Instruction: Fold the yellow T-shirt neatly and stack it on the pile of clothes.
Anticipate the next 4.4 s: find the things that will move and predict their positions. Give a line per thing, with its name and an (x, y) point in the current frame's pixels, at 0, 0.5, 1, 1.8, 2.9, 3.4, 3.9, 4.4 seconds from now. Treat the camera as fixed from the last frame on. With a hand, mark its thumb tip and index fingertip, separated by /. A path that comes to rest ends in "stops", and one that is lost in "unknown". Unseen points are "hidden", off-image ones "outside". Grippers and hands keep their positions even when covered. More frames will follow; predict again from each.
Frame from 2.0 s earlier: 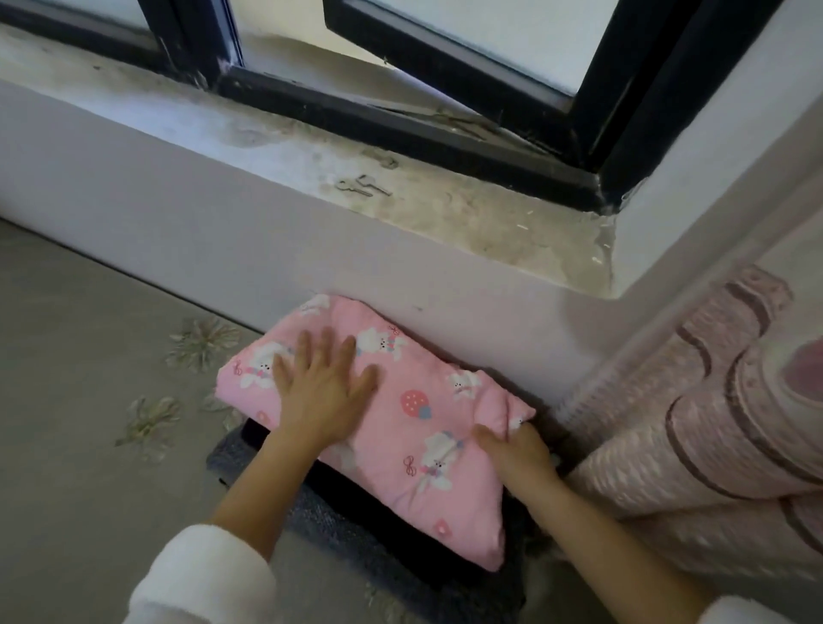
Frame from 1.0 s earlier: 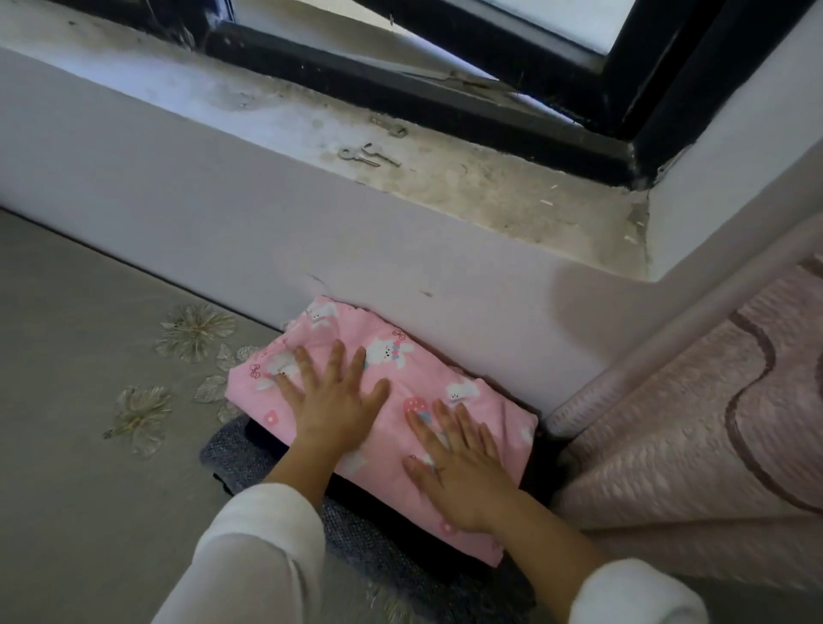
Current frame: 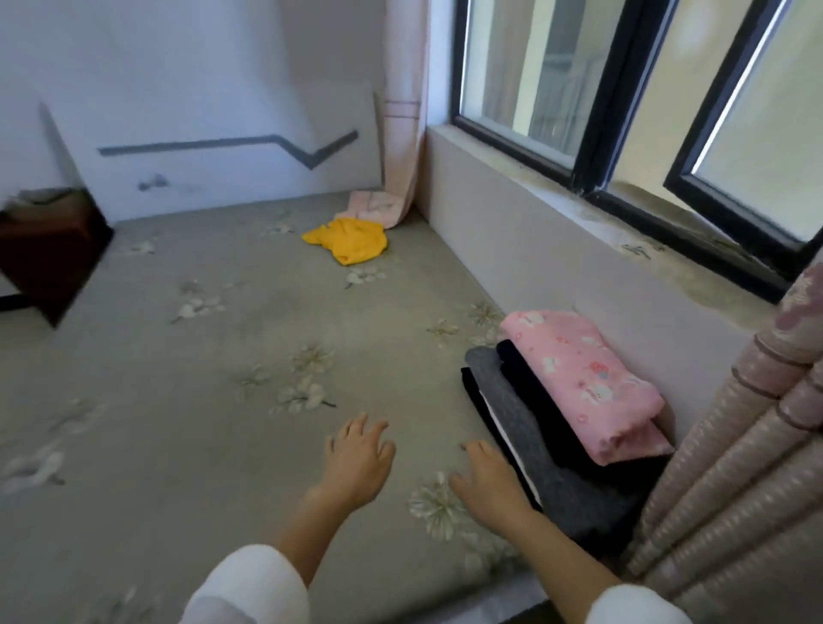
left hand: (389, 437)/(384, 417) outside outside outside outside (9, 198)/(27, 194) (113, 200)/(127, 197) (195, 241)/(207, 236)
right hand: (450, 470)/(460, 443) (130, 527)/(155, 486) outside outside outside (35, 218)/(61, 218) (122, 229)/(142, 234) (197, 250)/(213, 255)

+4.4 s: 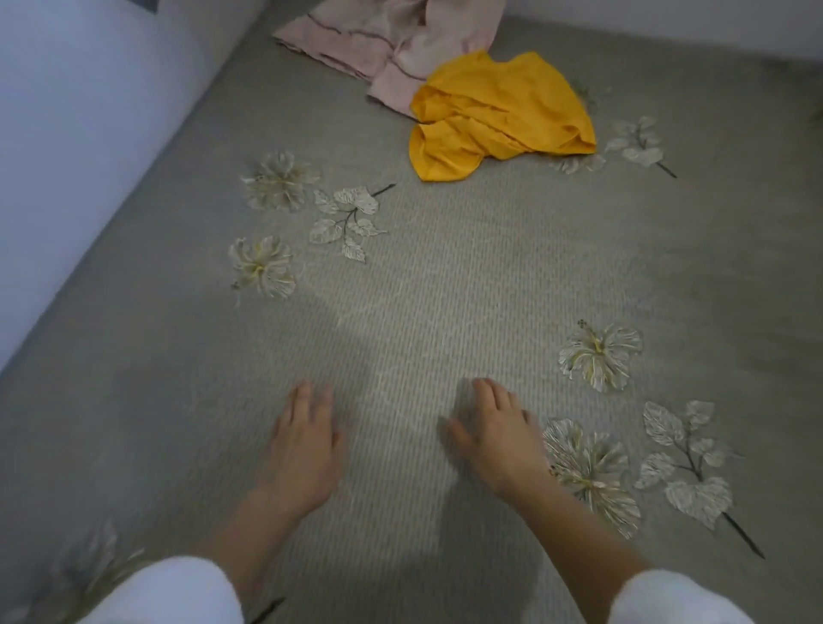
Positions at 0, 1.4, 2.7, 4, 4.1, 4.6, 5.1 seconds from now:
yellow T-shirt: (499, 113) (459, 189) (443, 497) (534, 486) (582, 544) hidden hidden
left hand: (339, 417)/(322, 374) (379, 295)/(362, 236) (344, 473)/(331, 464) (396, 425)/(388, 461) (489, 510)/(425, 487) unknown
right hand: (449, 411)/(473, 374) (446, 288)/(444, 287) (425, 578)/(450, 512) (613, 511)/(610, 531) (721, 582)/(738, 604) unknown

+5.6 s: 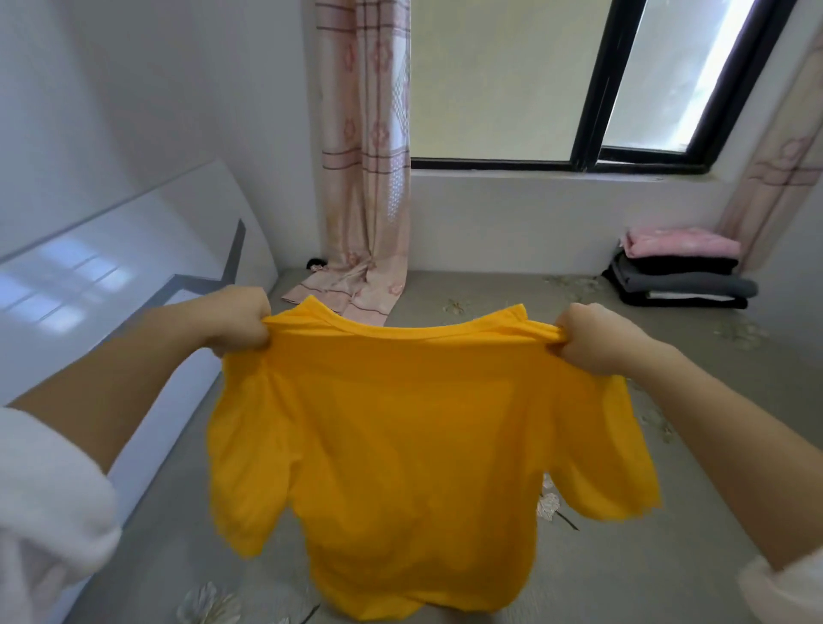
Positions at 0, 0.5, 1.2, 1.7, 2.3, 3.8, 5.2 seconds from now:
yellow T-shirt: (418, 450) (408, 330) (404, 437) (404, 525) (403, 525) (405, 538) (367, 529)
left hand: (258, 332)/(248, 343) (276, 228)/(280, 227) (282, 501)/(286, 467) outside outside outside (304, 587)/(296, 598)
right hand: (559, 345)/(574, 352) (555, 267)/(541, 247) (538, 473)/(522, 456) outside (557, 580)/(560, 593) (494, 604)/(485, 567) outside/(361, 600)

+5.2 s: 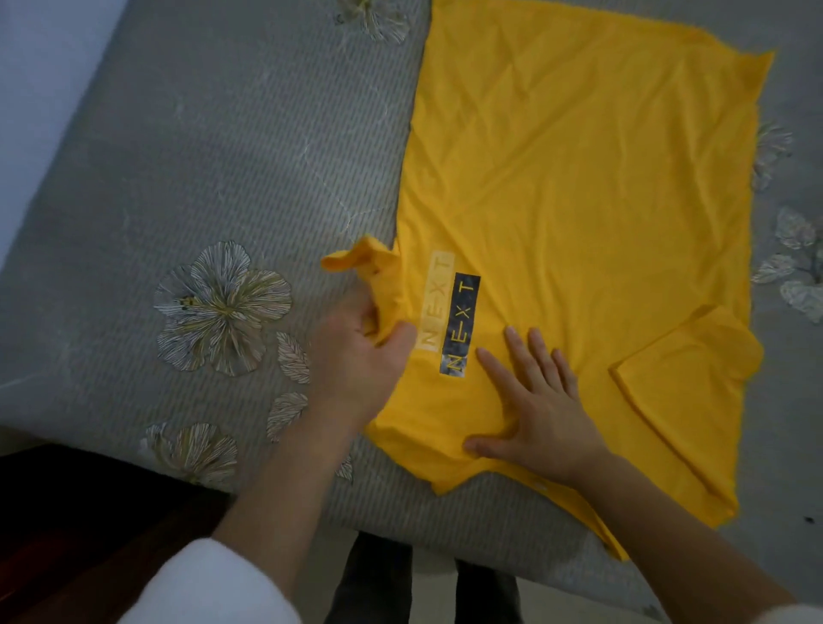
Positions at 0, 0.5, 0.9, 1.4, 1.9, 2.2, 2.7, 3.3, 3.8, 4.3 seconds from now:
yellow T-shirt: (566, 257) (578, 271) (572, 281) (593, 286) (602, 377) (582, 324) (555, 288) (566, 279) (574, 283) (568, 307)
left hand: (407, 318)/(392, 331) (442, 448)/(461, 376) (414, 480)/(471, 429) (476, 424)/(446, 440) (555, 455)/(502, 438) (520, 248)/(489, 254) (436, 171)/(411, 157) (414, 274)/(361, 263) (408, 378)/(396, 377) (358, 406)/(355, 397)
right hand: (464, 445)/(480, 345) (592, 457)/(612, 393) (636, 553)/(635, 483) (700, 471)/(665, 458) (740, 442)/(722, 442) (713, 276)/(704, 274) (700, 188)/(723, 173) (716, 336)/(742, 321) (734, 395)/(746, 413) (754, 423)/(776, 429)

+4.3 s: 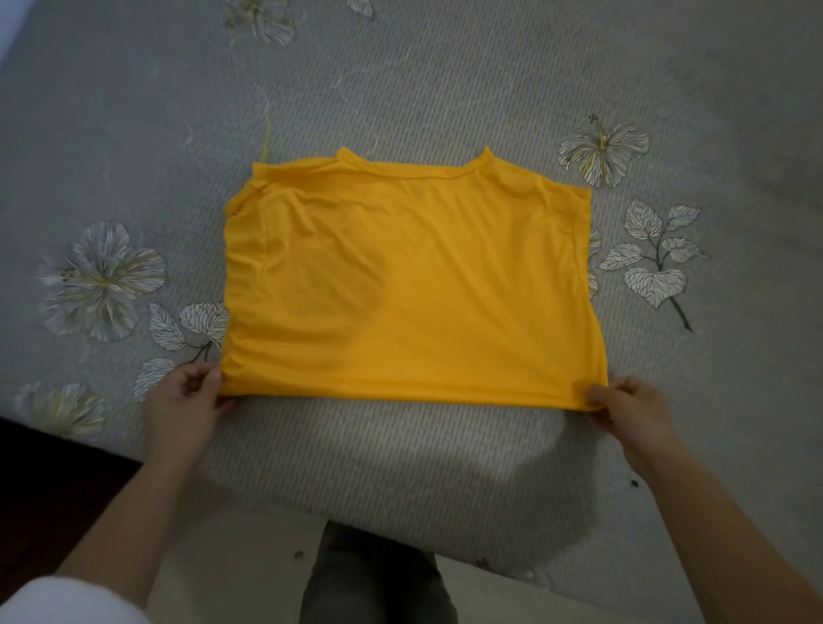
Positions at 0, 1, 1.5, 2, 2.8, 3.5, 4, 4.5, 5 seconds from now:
yellow T-shirt: (414, 286) (332, 273) (309, 274) (304, 286) (292, 348) (281, 349) (280, 348) (288, 362) (656, 606)
left hand: (217, 371)/(219, 364) (294, 301)/(328, 297) (273, 342)/(262, 325) (216, 371)/(195, 362) (167, 373)/(108, 368) (159, 350)/(128, 349) (117, 363)/(113, 368) (205, 417)/(210, 436) (549, 497)/(555, 535)
right hand: (583, 394)/(596, 398) (403, 256)/(409, 206) (311, 284)/(312, 278) (375, 251)/(416, 243) (329, 358)/(330, 380) (319, 224)/(323, 194) (367, 253)/(395, 226) (397, 335)/(411, 335) outside

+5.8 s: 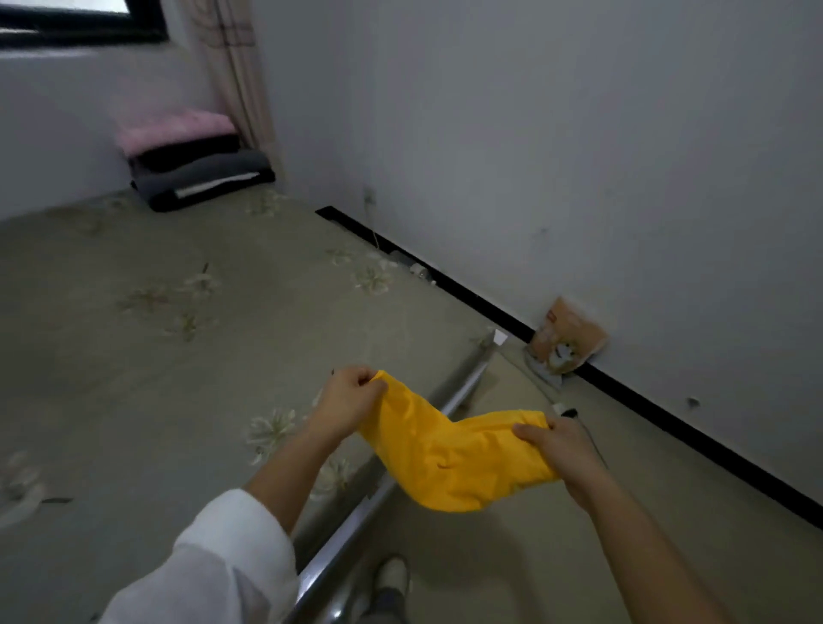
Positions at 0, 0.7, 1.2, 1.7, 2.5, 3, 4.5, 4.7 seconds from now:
yellow T-shirt: (453, 457) (551, 271) (564, 209) (498, 163) (378, 106) (289, 83) (172, 116) (175, 117)
left hand: (381, 382)/(380, 396) (510, 227)/(505, 240) (518, 182)/(522, 185) (458, 144)/(464, 147) (341, 100)/(334, 108) (245, 71)/(242, 77) (130, 128)/(126, 132) (127, 125)/(124, 131)
right hand: (516, 424)/(522, 420) (590, 250)/(592, 256) (587, 187)/(588, 194) (518, 143)/(518, 146) (396, 87)/(398, 86) (303, 60)/(304, 58) (215, 111)/(216, 111) (213, 110)/(213, 108)

